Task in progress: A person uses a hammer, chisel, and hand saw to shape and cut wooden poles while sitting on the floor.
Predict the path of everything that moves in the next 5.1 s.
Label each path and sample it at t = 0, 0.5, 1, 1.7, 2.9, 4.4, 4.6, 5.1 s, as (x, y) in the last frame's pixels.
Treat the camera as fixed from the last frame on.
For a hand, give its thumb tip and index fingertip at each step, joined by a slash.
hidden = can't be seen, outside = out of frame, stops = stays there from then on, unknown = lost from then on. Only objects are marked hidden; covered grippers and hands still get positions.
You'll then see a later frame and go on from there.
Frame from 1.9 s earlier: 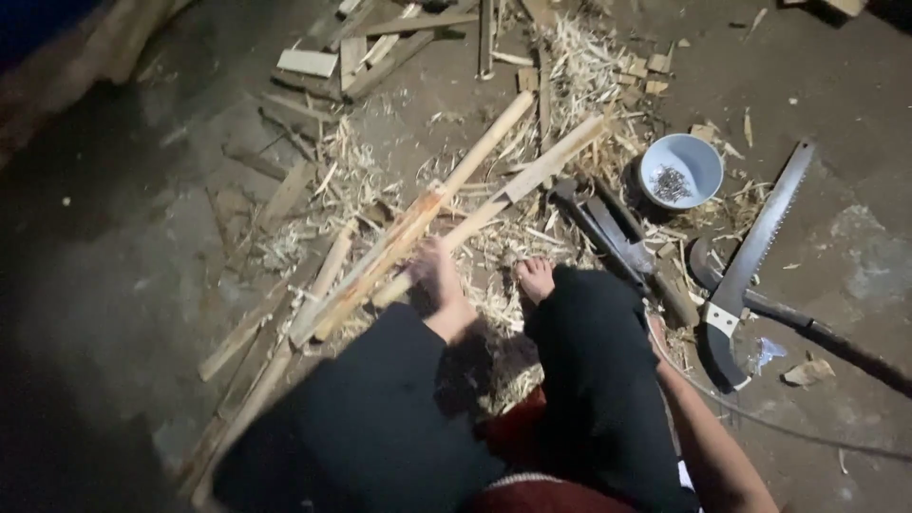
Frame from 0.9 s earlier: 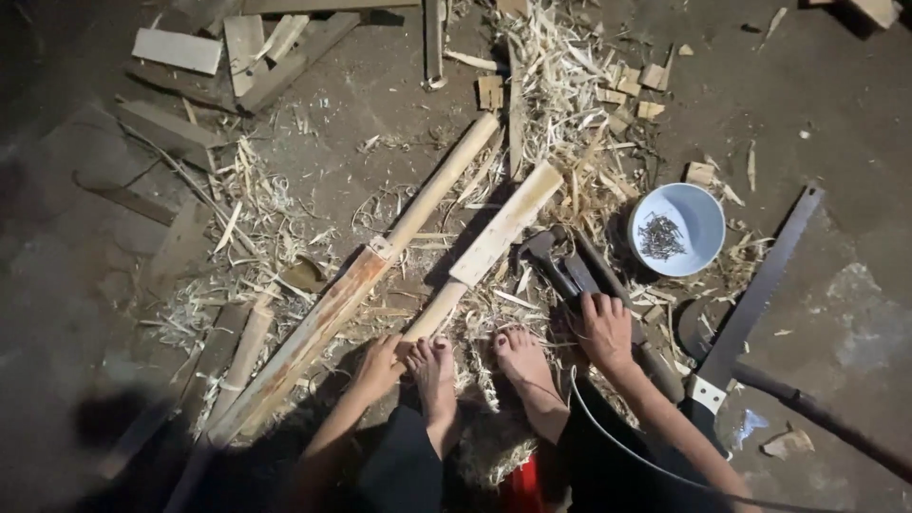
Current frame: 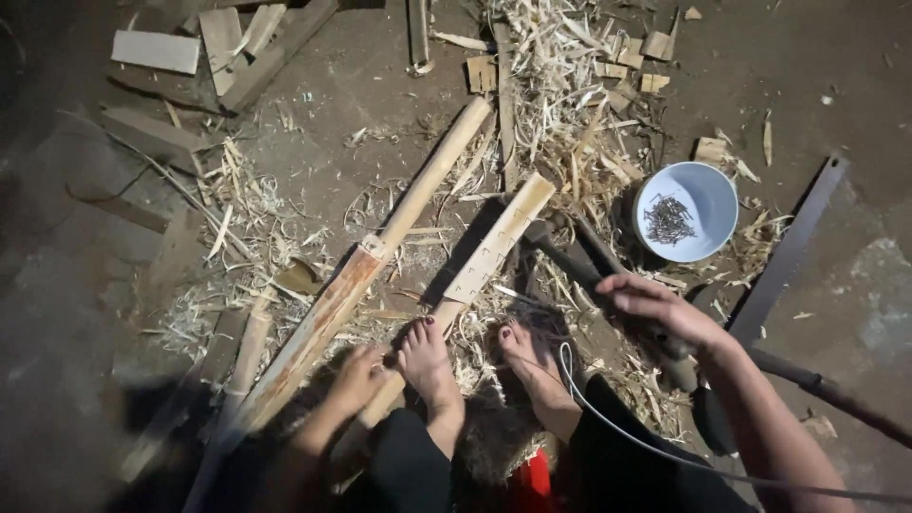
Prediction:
claw hammer with dark handle: (606, 295) (601, 304) (603, 249) (557, 271) (604, 252) (621, 309) (604, 271) (553, 258)
left hand: (389, 372)/(388, 348) (462, 281)/(469, 255) (497, 243)/(496, 223) (494, 251)/(500, 228) (477, 251)/(484, 233) (495, 252)/(495, 243) (465, 295)/(459, 253) (469, 290)/(463, 245)
right hand: (610, 307)/(597, 286) (567, 295)/(566, 271) (570, 246)/(590, 214) (548, 262)/(558, 232) (589, 277)/(571, 251) (565, 331)/(569, 289) (554, 290)/(565, 249) (534, 261)/(548, 222)

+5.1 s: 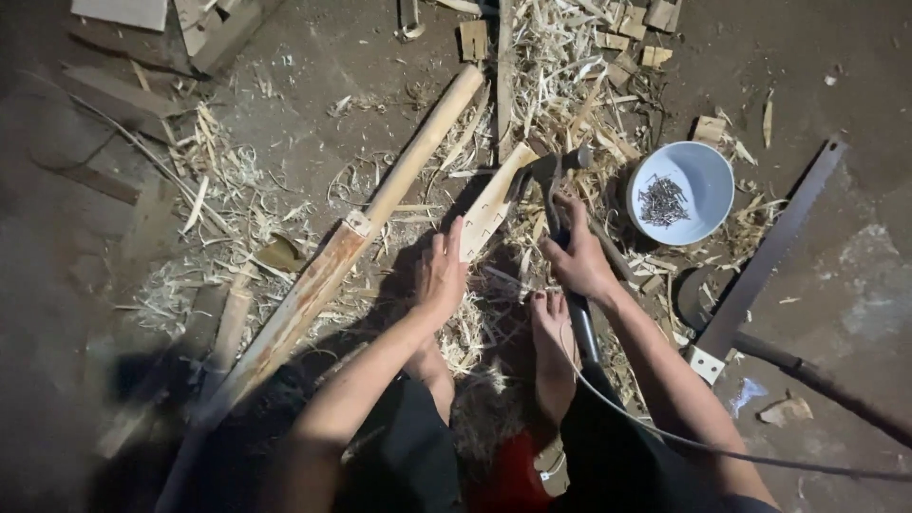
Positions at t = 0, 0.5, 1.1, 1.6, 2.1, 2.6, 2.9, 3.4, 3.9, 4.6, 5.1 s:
claw hammer with dark handle: (570, 256) (619, 254) (591, 274) (571, 264) (596, 238) (616, 215) (628, 194) (721, 285) (705, 288) (614, 302) (530, 276)
left hand: (463, 266)/(458, 220) (464, 269)/(462, 218) (479, 264)/(464, 211) (476, 257)/(462, 207) (474, 258)/(465, 208) (477, 258)/(464, 207) (474, 257)/(464, 208) (473, 260)/(467, 204) (591, 221)/(614, 188) (478, 241)/(471, 206) (461, 252)/(457, 225)
right hand: (535, 240)/(551, 197) (567, 231)/(569, 195) (547, 263)/(554, 219) (538, 254)/(537, 212) (549, 236)/(541, 193) (556, 218)/(548, 185) (598, 212)/(570, 190) (686, 275)/(692, 223) (679, 275)/(725, 234) (584, 273)/(595, 234) (498, 263)/(511, 221)

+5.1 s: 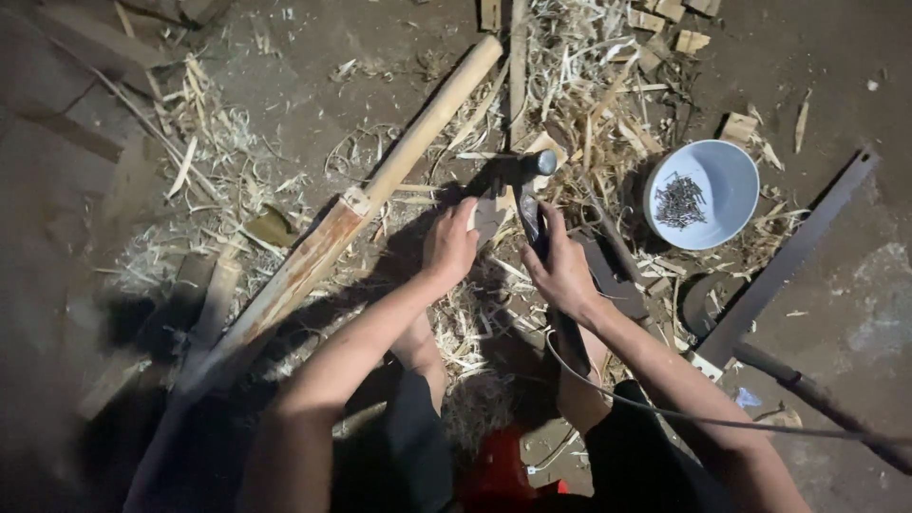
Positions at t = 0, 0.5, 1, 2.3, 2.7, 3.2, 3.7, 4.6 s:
claw hammer with dark handle: (551, 268) (570, 274) (594, 245) (725, 289) (712, 287) (645, 304) (561, 277) (598, 253)
right hand: (518, 251)/(535, 207) (520, 255)/(532, 217) (532, 226)/(547, 182) (716, 270)/(761, 246) (705, 262)/(733, 240) (619, 271)/(635, 243) (529, 260)/(544, 231) (555, 237)/(550, 217)

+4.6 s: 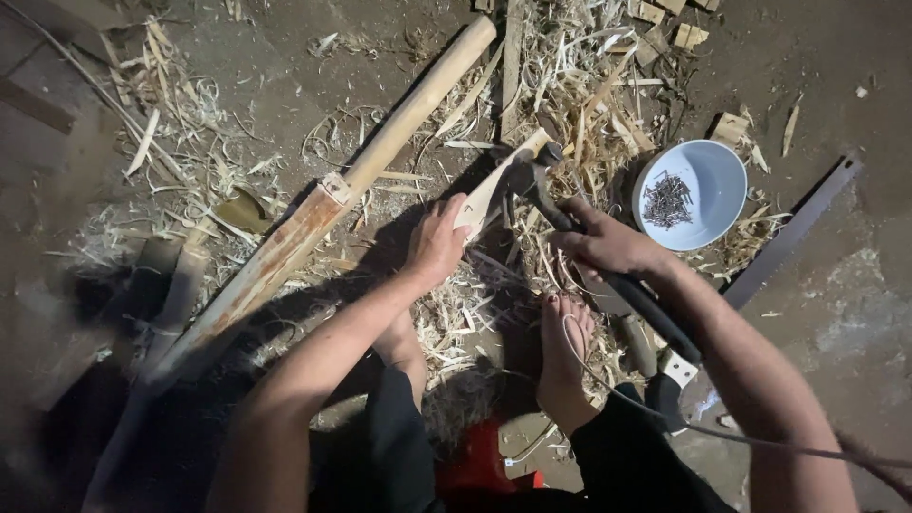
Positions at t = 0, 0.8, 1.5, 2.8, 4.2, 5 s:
claw hammer with dark handle: (601, 259) (591, 275) (694, 293) (700, 304) (594, 298) (531, 294)
left hand: (470, 234)/(467, 202) (470, 231)/(468, 201) (473, 230)/(470, 194) (516, 209)/(523, 183) (440, 228)/(429, 200) (443, 240)/(443, 219)
right hand: (557, 241)/(552, 218) (558, 246)/(553, 228) (661, 265)/(657, 256) (691, 277)/(698, 268) (554, 266)/(569, 254) (501, 266)/(513, 253)

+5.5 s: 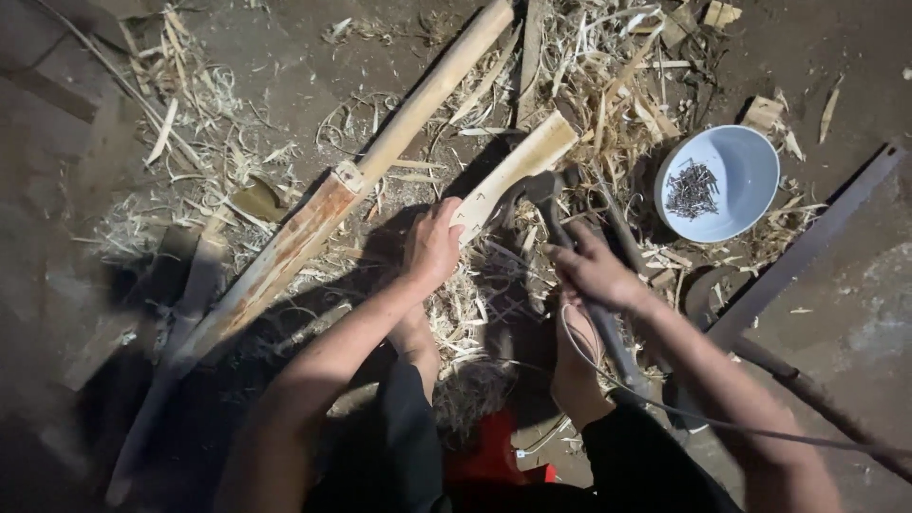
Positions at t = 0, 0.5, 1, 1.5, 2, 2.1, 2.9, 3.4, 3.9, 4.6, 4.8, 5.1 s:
claw hammer with dark handle: (584, 282) (541, 286) (577, 284) (643, 281) (735, 313) (736, 308) (722, 300) (731, 293) (727, 311) (684, 292) (689, 290) (701, 294)
short flat wooden slat: (510, 174) (512, 167) (516, 181) (517, 181) (520, 192) (514, 193) (515, 198) (515, 198) (515, 198) (513, 187) (512, 182) (498, 175)
left hand: (462, 227)/(465, 207) (463, 221)/(464, 203) (465, 225)/(470, 207) (463, 224)/(468, 201) (471, 231)/(472, 196) (471, 232)/(472, 197) (691, 211)/(709, 182) (713, 198)/(716, 195) (702, 209)/(729, 201) (494, 212)/(487, 185) (495, 210)/(489, 194) (493, 199)/(487, 183)
right hand: (550, 255)/(549, 246) (514, 251)/(526, 249) (545, 250)/(542, 243) (595, 256)/(611, 266) (717, 279)/(728, 269) (715, 272)/(738, 263) (710, 271)/(730, 263) (723, 266)/(744, 258) (735, 272)/(738, 266) (683, 257)/(686, 251) (688, 256)/(692, 252) (697, 259)/(704, 257)

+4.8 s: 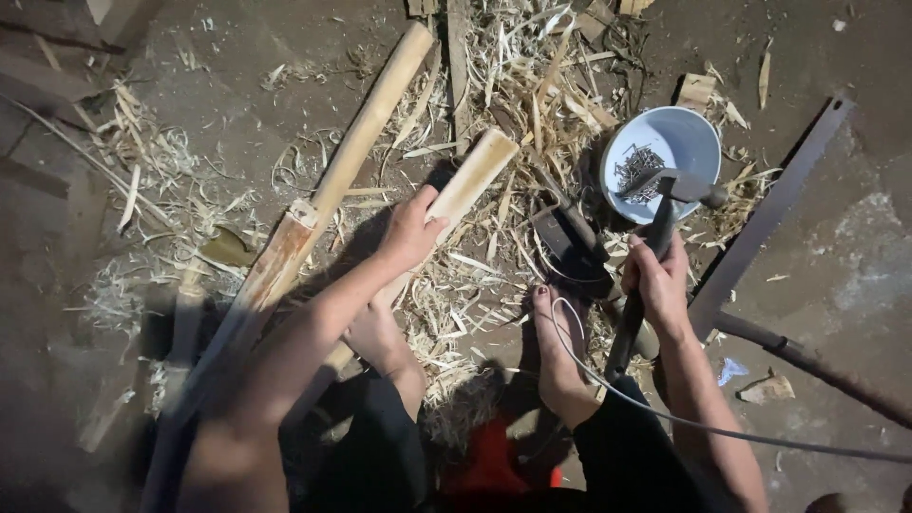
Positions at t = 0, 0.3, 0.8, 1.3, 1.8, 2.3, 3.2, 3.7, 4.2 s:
claw hammer with dark handle: (647, 274) (659, 276) (665, 277) (635, 282) (590, 285) (589, 302) (568, 294) (561, 303) (592, 280)
short flat wooden slat: (460, 192) (441, 189) (456, 196) (454, 201) (461, 225) (459, 251) (447, 254) stops
left hand: (449, 222)/(441, 208) (441, 213)/(433, 197) (457, 226)/(445, 206) (446, 194)/(411, 175) (436, 232)/(419, 220) (455, 230)/(452, 205) (449, 271)/(461, 236) stops
right hand: (640, 240)/(644, 235) (649, 241)/(657, 238) (649, 242)/(673, 233) (587, 253)/(614, 232) (556, 258)/(567, 222) (554, 267)/(564, 253) (524, 265)/(540, 261) (532, 269)/(545, 258) (532, 261)/(540, 244)

